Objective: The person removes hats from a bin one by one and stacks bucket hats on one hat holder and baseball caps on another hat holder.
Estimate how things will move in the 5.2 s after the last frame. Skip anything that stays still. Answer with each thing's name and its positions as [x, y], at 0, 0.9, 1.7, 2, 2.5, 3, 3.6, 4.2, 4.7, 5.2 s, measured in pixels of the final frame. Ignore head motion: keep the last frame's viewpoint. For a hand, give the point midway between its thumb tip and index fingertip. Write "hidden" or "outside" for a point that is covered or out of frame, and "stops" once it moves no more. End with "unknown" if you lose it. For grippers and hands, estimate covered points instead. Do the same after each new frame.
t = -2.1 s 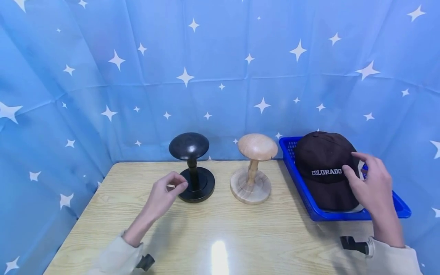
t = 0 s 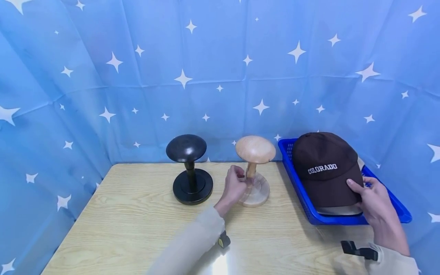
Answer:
brown Colorado baseball cap: [325, 167] [328, 160] [333, 153] [337, 151] [343, 146] [333, 138] [267, 143] [258, 162] [256, 170] [253, 172]
left hand: [255, 177] [302, 191] [309, 175] [314, 170] [315, 165] [301, 159] [245, 167] [242, 184] [242, 194] [240, 196]
right hand: [357, 180] [363, 174] [367, 170] [373, 169] [375, 166] [363, 160] [296, 162] [285, 178] [282, 182] [277, 185]

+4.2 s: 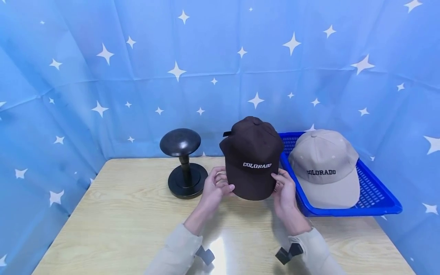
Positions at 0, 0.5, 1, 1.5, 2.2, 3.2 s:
brown Colorado baseball cap: [253, 157] [253, 165] [248, 168] [250, 170] [249, 164] [253, 171]
left hand: [237, 178] [237, 188] [236, 190] [234, 194] stops
right hand: [279, 172] [276, 176] [272, 178] [270, 183] [270, 183] [301, 158]

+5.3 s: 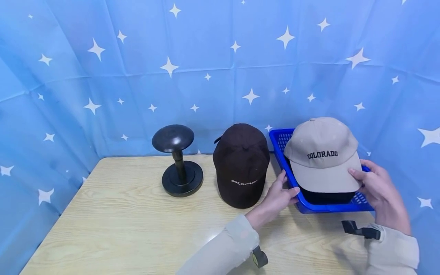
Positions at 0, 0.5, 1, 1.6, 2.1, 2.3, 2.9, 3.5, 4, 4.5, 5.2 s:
beige Colorado baseball cap: hidden hidden hidden [280, 134] [252, 137] [248, 135] [246, 142] [246, 150] [246, 158] [244, 164] [242, 165]
left hand: [298, 178] [298, 180] [294, 178] [259, 162] [232, 158] [229, 156] [227, 166] [226, 165] [227, 171] [228, 176] [227, 180]

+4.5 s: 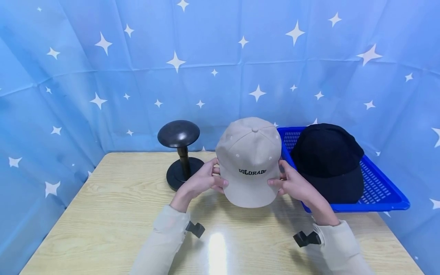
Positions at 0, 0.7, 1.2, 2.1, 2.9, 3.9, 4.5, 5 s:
plain black baseball cap: [329, 161] [329, 161] [329, 161] [329, 161] [329, 161] [329, 161] [339, 165] [350, 148]
left hand: [234, 173] [232, 177] [232, 178] [230, 181] [241, 179] [300, 175] [308, 179] [306, 169]
right hand: [276, 172] [274, 173] [274, 171] [273, 171] [291, 153] [370, 159] [362, 165] [375, 150]

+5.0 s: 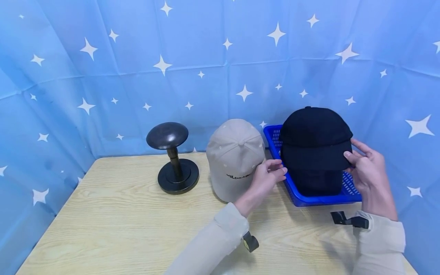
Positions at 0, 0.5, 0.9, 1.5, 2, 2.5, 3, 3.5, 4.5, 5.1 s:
plain black baseball cap: [316, 141] [319, 128] [307, 121] [250, 131] [236, 146] [236, 152] [234, 152] [233, 156] [230, 156] [228, 155]
left hand: [291, 165] [300, 151] [289, 146] [239, 155] [225, 171] [222, 167] [222, 170] [221, 175] stops
right hand: [354, 144] [359, 135] [346, 131] [290, 138] [269, 158] [268, 163] [264, 166] [261, 171] [261, 173] [261, 168]

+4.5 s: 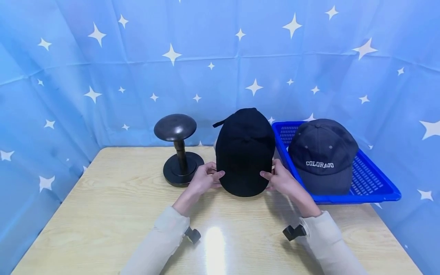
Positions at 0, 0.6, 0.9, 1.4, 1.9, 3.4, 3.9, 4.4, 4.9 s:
dark gray Colorado baseball cap: [324, 155] [324, 155] [324, 155] [324, 155] [324, 155] [335, 135] [331, 127] [306, 119] [260, 126]
left hand: [228, 173] [227, 171] [225, 169] [243, 183] [275, 189] [307, 157] [302, 147] [277, 144] [237, 149]
right hand: [269, 170] [270, 166] [278, 159] [311, 145] [363, 154] unknown

